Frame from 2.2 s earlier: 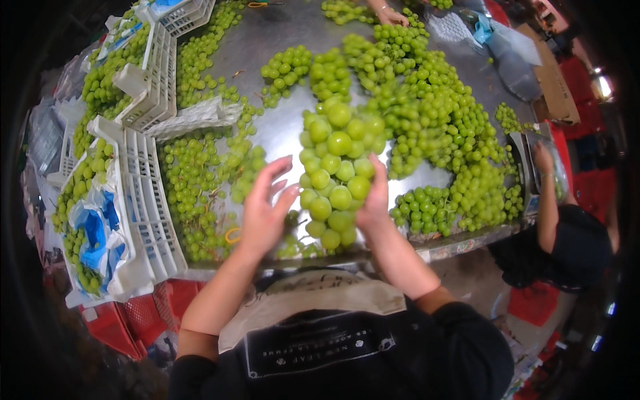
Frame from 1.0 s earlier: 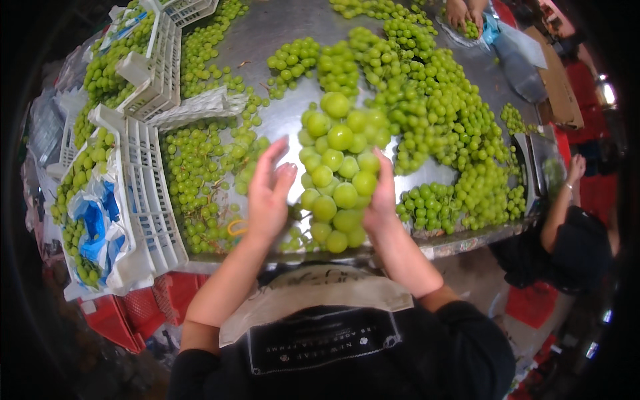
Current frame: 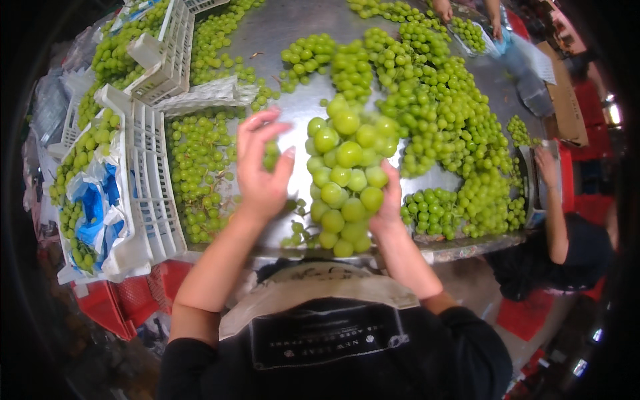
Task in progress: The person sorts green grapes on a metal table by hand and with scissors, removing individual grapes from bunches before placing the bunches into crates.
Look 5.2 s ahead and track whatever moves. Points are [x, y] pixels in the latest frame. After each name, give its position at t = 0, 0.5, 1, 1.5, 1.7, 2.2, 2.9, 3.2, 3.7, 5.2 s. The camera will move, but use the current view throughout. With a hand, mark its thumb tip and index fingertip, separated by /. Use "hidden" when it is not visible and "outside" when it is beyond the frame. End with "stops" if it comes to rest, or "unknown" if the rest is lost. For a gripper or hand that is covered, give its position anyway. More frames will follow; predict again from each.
large green grape bunch: [347, 172] [332, 146] [364, 147] [374, 151] [380, 150] [383, 150] [381, 151] [377, 164] [352, 160] [356, 178]
left hand: [290, 149]/[287, 122] [272, 153]/[321, 138] [313, 191]/[304, 144] [342, 219]/[347, 199] [344, 221]/[348, 205] [345, 220]/[345, 203] [363, 225]/[340, 149] [365, 254]/[366, 182] [352, 218]/[349, 188] [345, 102]/[354, 93]
right hand: [386, 159]/[350, 146] [355, 170]/[391, 106] [422, 135]/[362, 111] [379, 141]/[344, 133] [388, 133]/[347, 122] [401, 137]/[348, 118] [425, 154]/[352, 120] [458, 188]/[384, 97] [368, 244]/[406, 129] [379, 137]/[336, 133]

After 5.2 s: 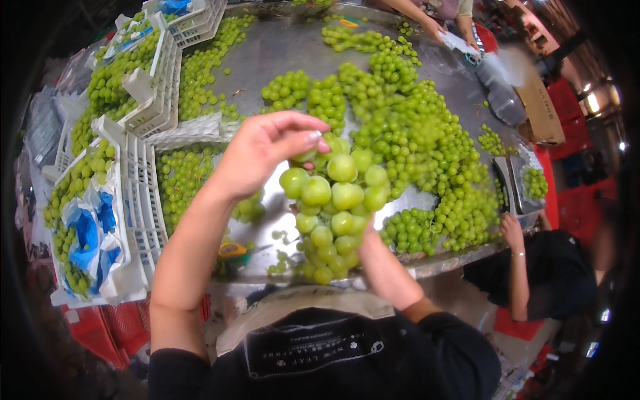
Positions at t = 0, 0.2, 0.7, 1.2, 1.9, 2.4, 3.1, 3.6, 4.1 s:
large green grape bunch: [335, 205] [330, 203] [337, 211] [345, 191] [343, 172] [344, 169] [336, 175] [341, 166] [345, 159]
single green grape: [303, 152] [290, 144] [228, 149] [227, 223] hidden hidden hidden hidden hidden
left hand: [318, 139]/[326, 130] [307, 144]/[310, 134] [230, 143]/[242, 133] [233, 232]/[230, 219] [299, 210]/[303, 195] [311, 219]/[309, 188] [315, 200]/[316, 175] [315, 216]/[334, 190] [300, 279]/[320, 251]
right hand: [354, 167]/[314, 166] [349, 171]/[310, 172] [349, 185]/[308, 190] [375, 172]/[329, 165] [374, 164]/[334, 151] [369, 165]/[333, 154] [361, 173]/[324, 161] [369, 174]/[336, 162] [379, 159]/[346, 146]

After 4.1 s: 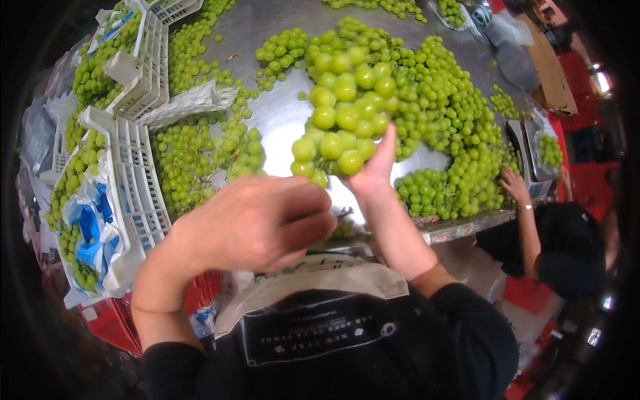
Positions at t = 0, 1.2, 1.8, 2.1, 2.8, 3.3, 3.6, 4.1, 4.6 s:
large green grape bunch: [347, 115] [364, 102] [374, 100] [393, 94] [380, 108] [374, 116] [373, 117] [363, 124] [356, 125]
green and yellow scissors: [229, 229] [229, 229] hidden hidden [253, 221] [245, 223] [251, 227] [285, 218] [278, 207]
small sprig of green grapes: hidden [332, 164] [293, 180] [274, 210] hidden hidden hidden hidden hidden
left hand: [302, 255]/[322, 221] [347, 188]/[314, 125] [313, 204]/[319, 167] [275, 226]/[272, 208] [250, 226]/[252, 218] [236, 231]/[236, 223] [253, 249]/[251, 217] [277, 237]/[294, 198] [262, 221]/[285, 188]
right hand: [385, 113]/[347, 101] [404, 107]/[350, 83] [405, 109]/[367, 88] [428, 104]/[385, 79] [408, 108]/[370, 91] [401, 112]/[366, 98] [398, 116]/[364, 101] [399, 121]/[351, 106] [390, 124]/[346, 113]

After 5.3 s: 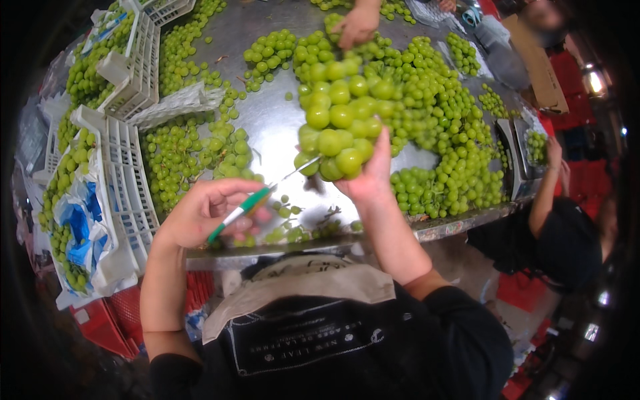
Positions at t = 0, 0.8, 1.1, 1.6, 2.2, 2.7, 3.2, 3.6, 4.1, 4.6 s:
large green grape bunch: [343, 120] [342, 121] [343, 120] [346, 118] [346, 121] [344, 122] [344, 120] [347, 120] [344, 121] [355, 109]
green and yellow scissors: [257, 198] [262, 201] [266, 200] [274, 215] [283, 199] [281, 205] [278, 201] [274, 194] [273, 193] [282, 219]
left hand: [247, 223]/[265, 186] [248, 218]/[270, 193] [243, 212]/[272, 203] [264, 237]/[277, 203] [278, 226]/[279, 182] [283, 225]/[286, 186] [273, 222]/[271, 184] [268, 216]/[268, 175] [268, 215]/[269, 178] [275, 233]/[279, 214]
right hand: [377, 117]/[333, 106] [376, 115]/[337, 107] [377, 115]/[338, 107] [381, 116]/[337, 104] [375, 121]/[332, 109] [375, 121]/[336, 109] [379, 121]/[338, 111] [381, 121]/[343, 112] [378, 121]/[341, 112] [388, 107]/[343, 91]

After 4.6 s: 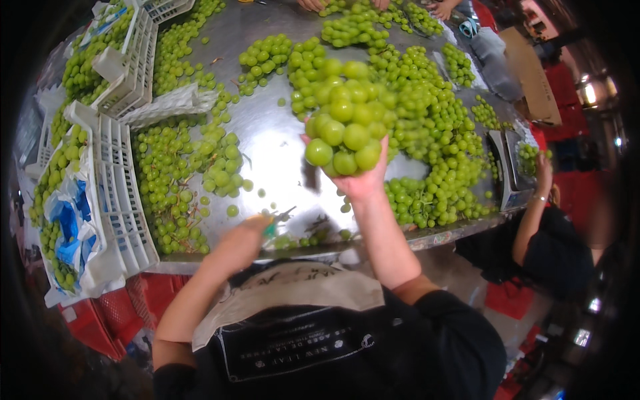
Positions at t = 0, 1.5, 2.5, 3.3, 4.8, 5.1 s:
large green grape bunch: [348, 118] [322, 116] [331, 123] [357, 47] [349, 47] [349, 47]
small green grape bunch: [220, 163] [220, 163] [220, 163] [220, 163] [228, 173] [238, 168]
left hand: [264, 239]/[268, 220] [259, 154]/[248, 90] [279, 164]/[281, 141] [230, 163]/[232, 147] [200, 161]/[201, 158] [201, 178]/[196, 167]
right hand: [382, 117]/[337, 100] [382, 119]/[330, 89] [365, 122]/[327, 111] [374, 50]/[374, 57] [226, 159]/[223, 150] [239, 157]/[239, 152]

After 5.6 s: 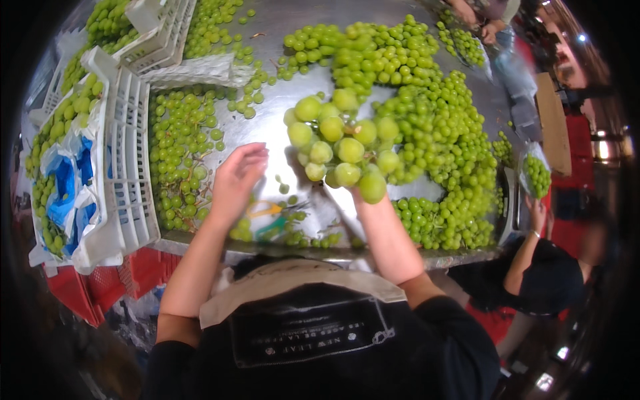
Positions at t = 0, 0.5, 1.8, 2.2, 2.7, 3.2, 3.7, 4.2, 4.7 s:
small green grape bunch: [342, 142] [350, 154] [328, 161] [316, 154] [308, 165] [309, 161] [297, 167] [293, 159] [277, 169]
left hand: [264, 166]/[263, 148] [279, 176]/[276, 150] [306, 171]/[306, 143] [285, 152]/[294, 123] [257, 162]/[295, 144] [263, 134]/[299, 137] [267, 142]/[290, 154] [264, 144]/[292, 153] [234, 168]/[241, 170]
right hand: [365, 130]/[341, 122] [366, 141]/[333, 135] [341, 154]/[331, 145] [331, 151]/[335, 150] [386, 132]/[360, 118] [361, 144]/[330, 130] [322, 162]/[319, 141] [313, 157]/[310, 139] [298, 174]/[296, 151]

